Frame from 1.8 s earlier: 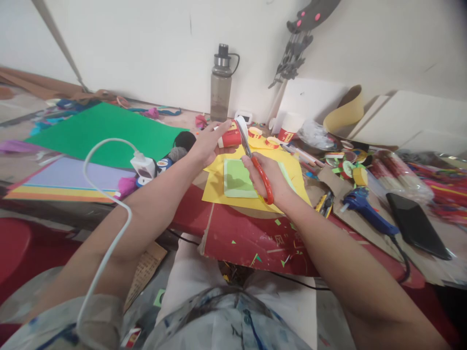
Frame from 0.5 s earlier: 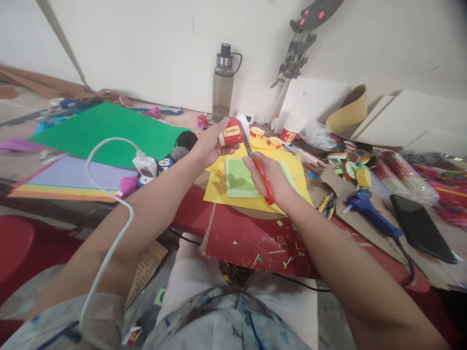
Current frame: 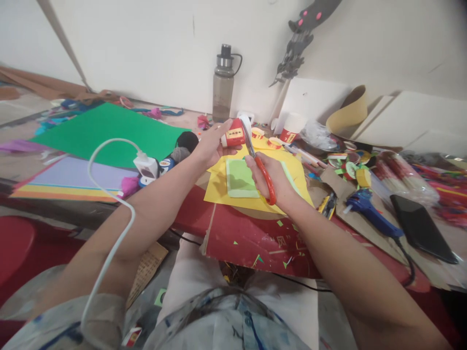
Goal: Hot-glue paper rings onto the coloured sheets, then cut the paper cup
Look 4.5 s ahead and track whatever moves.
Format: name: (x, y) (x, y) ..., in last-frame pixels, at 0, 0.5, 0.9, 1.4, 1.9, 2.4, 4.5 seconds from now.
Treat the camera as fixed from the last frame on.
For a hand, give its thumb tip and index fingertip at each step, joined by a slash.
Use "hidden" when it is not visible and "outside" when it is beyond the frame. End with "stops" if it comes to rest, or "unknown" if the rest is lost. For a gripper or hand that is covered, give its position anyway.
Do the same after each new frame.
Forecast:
red-handled scissors: (258, 163) (258, 162) (258, 162) (256, 164) (257, 162) (257, 161) (278, 150)
left hand: (233, 111)/(238, 125) (233, 112)/(236, 125) (235, 110)/(235, 124) (231, 110)/(234, 125) (235, 111)/(236, 123) (237, 115)/(234, 124) (247, 128)/(242, 129)
right hand: (240, 155)/(256, 170) (240, 156)/(255, 169) (240, 154)/(255, 169) (237, 157)/(253, 170) (240, 154)/(254, 169) (238, 156)/(254, 169) (263, 134)/(269, 152)

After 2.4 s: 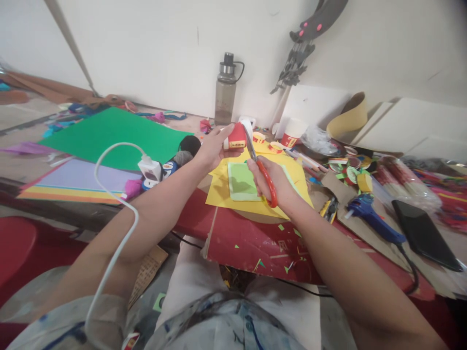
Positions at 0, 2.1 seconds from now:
red-handled scissors: (259, 165) (280, 155)
left hand: (239, 120)/(236, 128) (248, 132)/(244, 133)
right hand: (240, 160)/(255, 173) (265, 139)/(270, 156)

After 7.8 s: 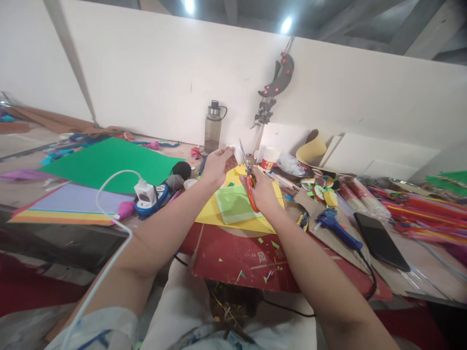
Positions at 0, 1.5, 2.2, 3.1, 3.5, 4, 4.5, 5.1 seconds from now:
left hand: (239, 144)/(233, 151) (233, 146)/(230, 148) (233, 148)/(230, 149) (236, 154)/(233, 156) (235, 153)/(231, 155) (236, 152)/(232, 154) (240, 155)/(237, 157) (239, 154)/(235, 155)
right hand: (241, 175)/(244, 176) (243, 180)/(245, 172) (246, 180)/(247, 173) (248, 180)/(251, 172) stops

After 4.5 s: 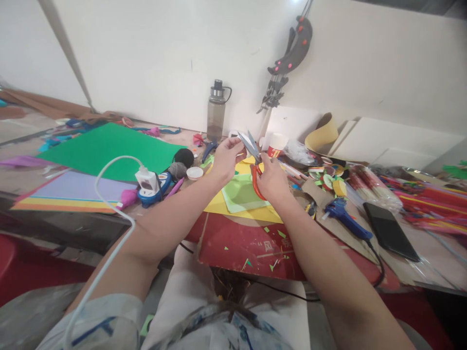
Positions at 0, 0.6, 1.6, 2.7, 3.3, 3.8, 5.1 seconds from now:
left hand: (245, 141)/(242, 143) (245, 139)/(240, 141) (244, 137)/(238, 145) (238, 134)/(236, 142) (238, 137)/(237, 145) stops

